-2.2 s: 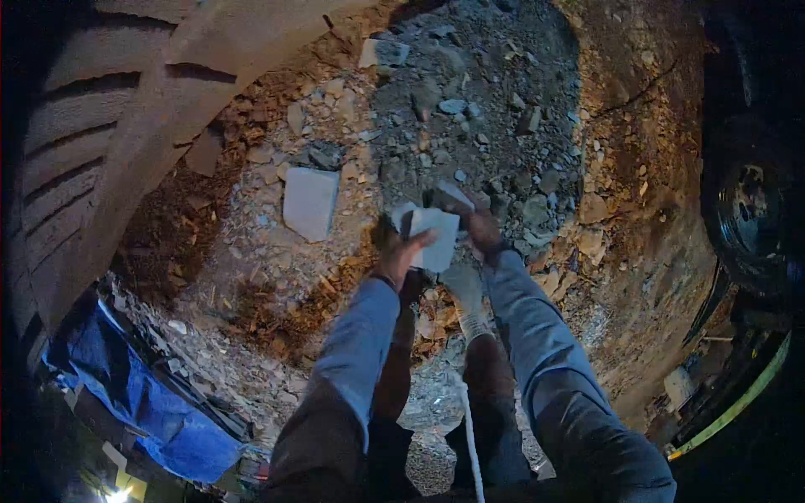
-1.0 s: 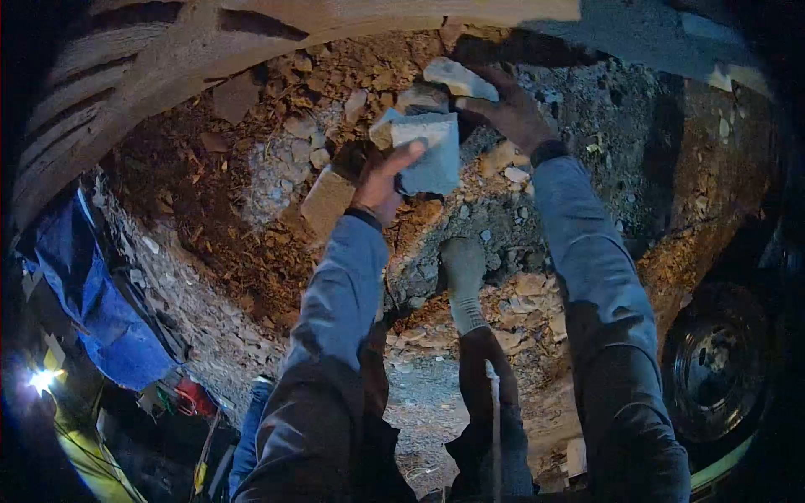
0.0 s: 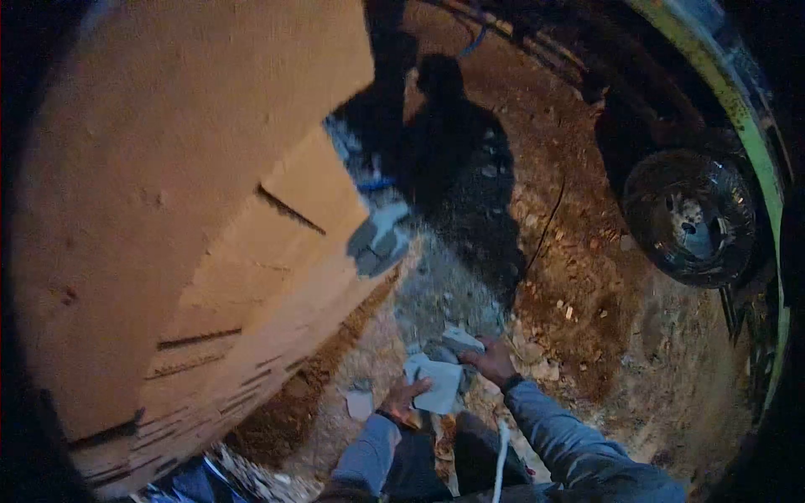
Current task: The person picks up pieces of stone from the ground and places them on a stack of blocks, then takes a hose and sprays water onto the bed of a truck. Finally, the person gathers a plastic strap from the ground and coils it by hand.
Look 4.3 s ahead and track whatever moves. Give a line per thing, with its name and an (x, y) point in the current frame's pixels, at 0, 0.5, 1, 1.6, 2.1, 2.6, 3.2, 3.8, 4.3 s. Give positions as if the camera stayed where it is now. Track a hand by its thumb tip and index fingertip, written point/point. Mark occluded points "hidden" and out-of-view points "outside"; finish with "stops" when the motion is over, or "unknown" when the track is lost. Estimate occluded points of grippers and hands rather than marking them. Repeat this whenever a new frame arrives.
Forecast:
bunch of flat pale stone pieces: (434, 384) (460, 282) (561, 129) hidden hidden hidden hidden hidden hidden
narrow pale stone fragment: (463, 338) (498, 249) (566, 144) hidden hidden hidden hidden hidden hidden
left hand: (425, 394)/(426, 375) (461, 264)/(464, 262) (558, 110)/(551, 128) (367, 76)/(367, 89) (401, 416)/(407, 414) (437, 445)/(449, 439) (335, 454)/(352, 448) (345, 493)/(354, 490) (362, 411)/(373, 403)
right hand: (464, 358)/(469, 346) (499, 261)/(499, 262) (577, 164)/(574, 158) (376, 31)/(371, 33) (447, 267)/(451, 267) (381, 374)/(386, 365) (291, 395)/(296, 385) (302, 444)/(302, 433) (301, 392)/(289, 372)

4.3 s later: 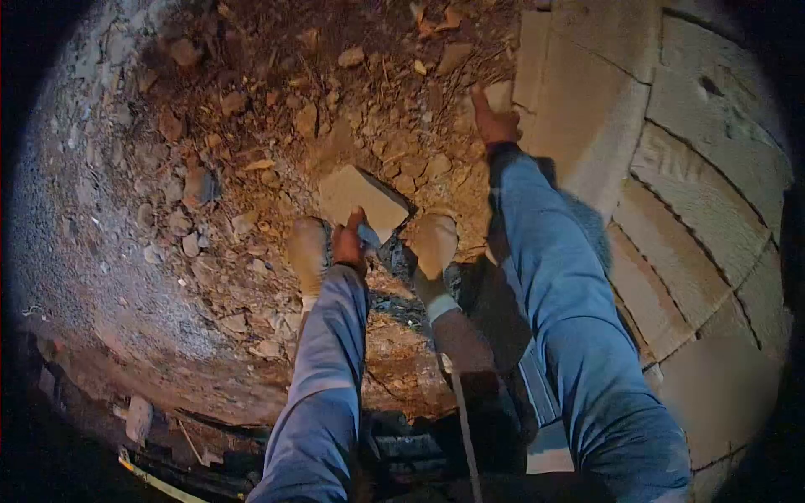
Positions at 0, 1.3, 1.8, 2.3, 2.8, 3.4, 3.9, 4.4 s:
large flat stone slab: (362, 204) outside outside outside (358, 500) hidden hidden hidden
small angular stone piece: (498, 97) outside outside outside hidden hidden hidden hidden
right hand: (472, 100)/(514, 112) outside outside outside (361, 502)/(366, 492) outside (394, 484)/(383, 481) (341, 469)/(334, 458)

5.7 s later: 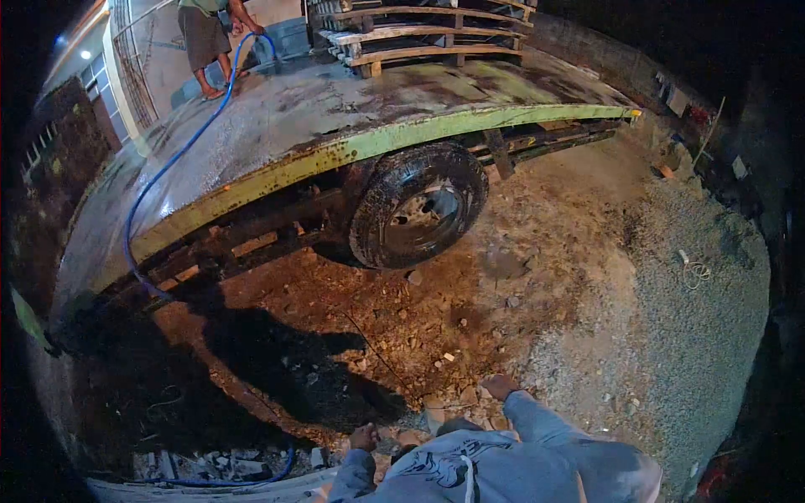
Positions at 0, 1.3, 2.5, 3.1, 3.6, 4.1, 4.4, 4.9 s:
left hand: (377, 423)/(372, 422) (479, 358)/(472, 361) (470, 388)/(457, 395) (472, 386)/(460, 392) (475, 386)/(462, 387) (460, 375)/(452, 376) (401, 394)/(397, 394) (350, 421)/(351, 423)
right hand: (478, 384)/(492, 392) (552, 377)/(557, 379) (527, 374)/(529, 381) (535, 372)/(535, 378) (533, 362)/(532, 360) (538, 375)/(538, 379) (485, 353)/(488, 358) (436, 362)/(436, 355)

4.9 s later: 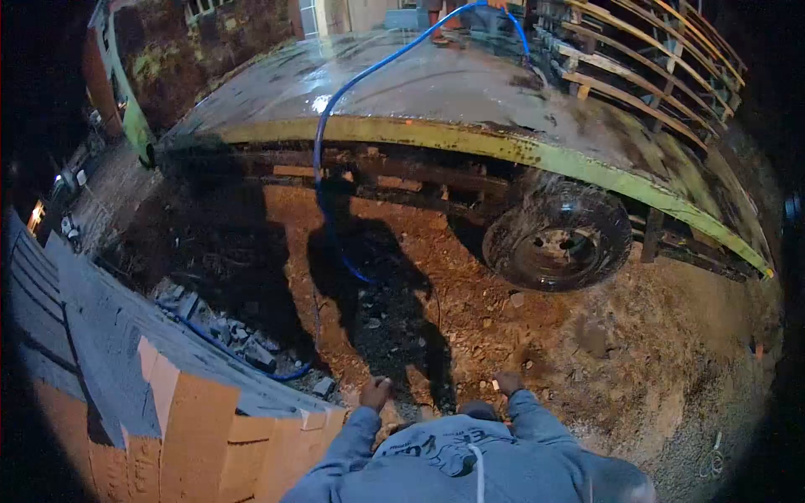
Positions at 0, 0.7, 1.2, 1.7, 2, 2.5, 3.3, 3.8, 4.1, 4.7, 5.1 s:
blue water hose: (323, 119) (323, 119) (323, 119) (323, 119) (323, 119) (323, 119) (360, 78) (367, 62) stops
left hand: (385, 382)/(383, 383) (337, 345)/(337, 350) (314, 273)/(312, 277) (296, 247)/(295, 251) (280, 194)/(285, 197) (309, 156)/(313, 158) (327, 124)/(334, 124) (359, 87)/(368, 90) (421, 77)/(423, 83) (465, 72)/(462, 79) (421, 41)/(415, 30)
right hand: (490, 383)/(493, 377) (452, 327)/(459, 333) (412, 268)/(421, 279) (360, 206)/(375, 219) (340, 148)/(353, 158) (390, 162)/(395, 172) (455, 132)/(455, 140) (453, 89)/(472, 94) (483, 80)/(483, 93) (492, 75)/(490, 89) (475, 82)/(493, 83)

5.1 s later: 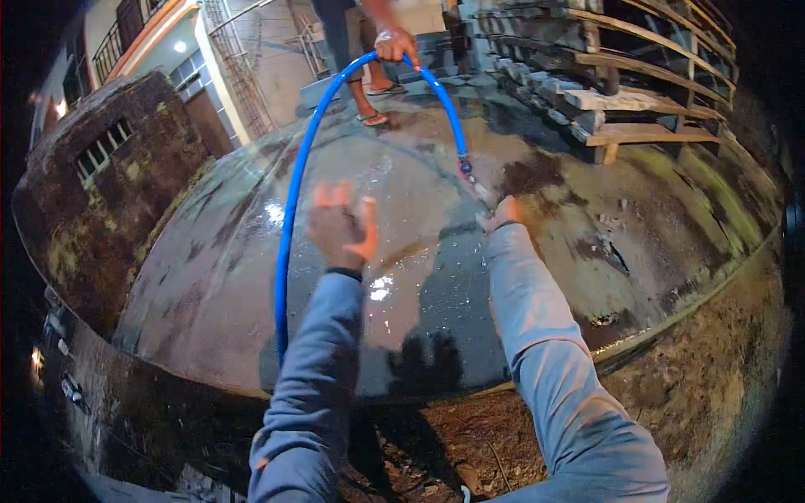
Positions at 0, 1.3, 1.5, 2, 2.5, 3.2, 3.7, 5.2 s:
blue water hose: (286, 239) (370, 261) (418, 236) (598, 302) (555, 301) (701, 278) (716, 229) (687, 198)
left hand: (371, 204)/(348, 183) (395, 348)/(384, 313) (435, 378)/(424, 341) outside/(542, 482) outside (665, 438)/(654, 437) (712, 183)/(705, 195) (647, 152)/(639, 163)
right hand: (478, 218)/(504, 205) (359, 266)/(379, 263) (407, 242)/(417, 243) (557, 175)/(552, 183) (535, 208)/(538, 216) (683, 167)/(681, 180) (710, 172)/(709, 180) (670, 149)/(668, 154)

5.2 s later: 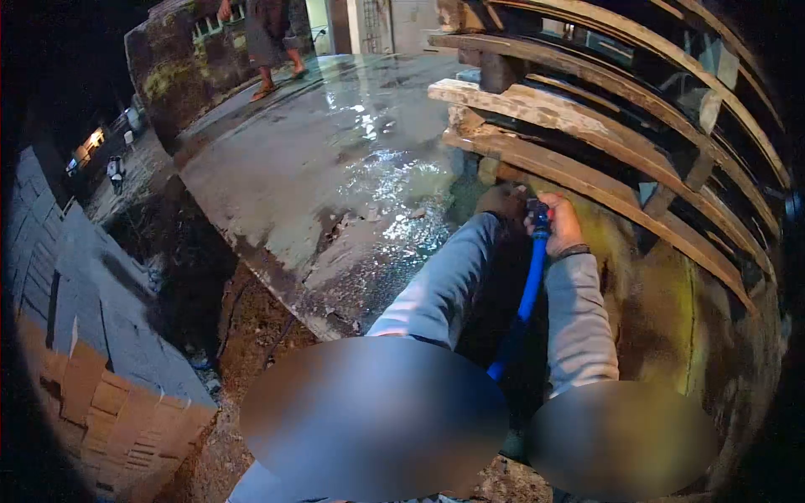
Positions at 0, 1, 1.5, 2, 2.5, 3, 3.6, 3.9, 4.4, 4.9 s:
blue water hose: (532, 283) (415, 316) (381, 332) (286, 341) (325, 281) (352, 215) (346, 216) (335, 227) (276, 271) (237, 314)
left hand: (522, 187)/(513, 198) (282, 282)/(274, 280) (318, 389)/(319, 371) (301, 410)/(308, 392) (265, 340)/(277, 334) (287, 265)/(292, 274) (275, 257)/(288, 259) (251, 282)/(269, 282) (188, 324)/(207, 325) (158, 344)/(172, 346)
right hand: (541, 192)/(537, 199) (391, 189)/(384, 204) (376, 207)/(372, 222) (286, 235)/(280, 247) (400, 175)/(393, 182) (438, 146)/(432, 146) (361, 137)/(356, 146) (327, 162)/(324, 172) (272, 209)/(271, 218) (286, 226)/(285, 232)

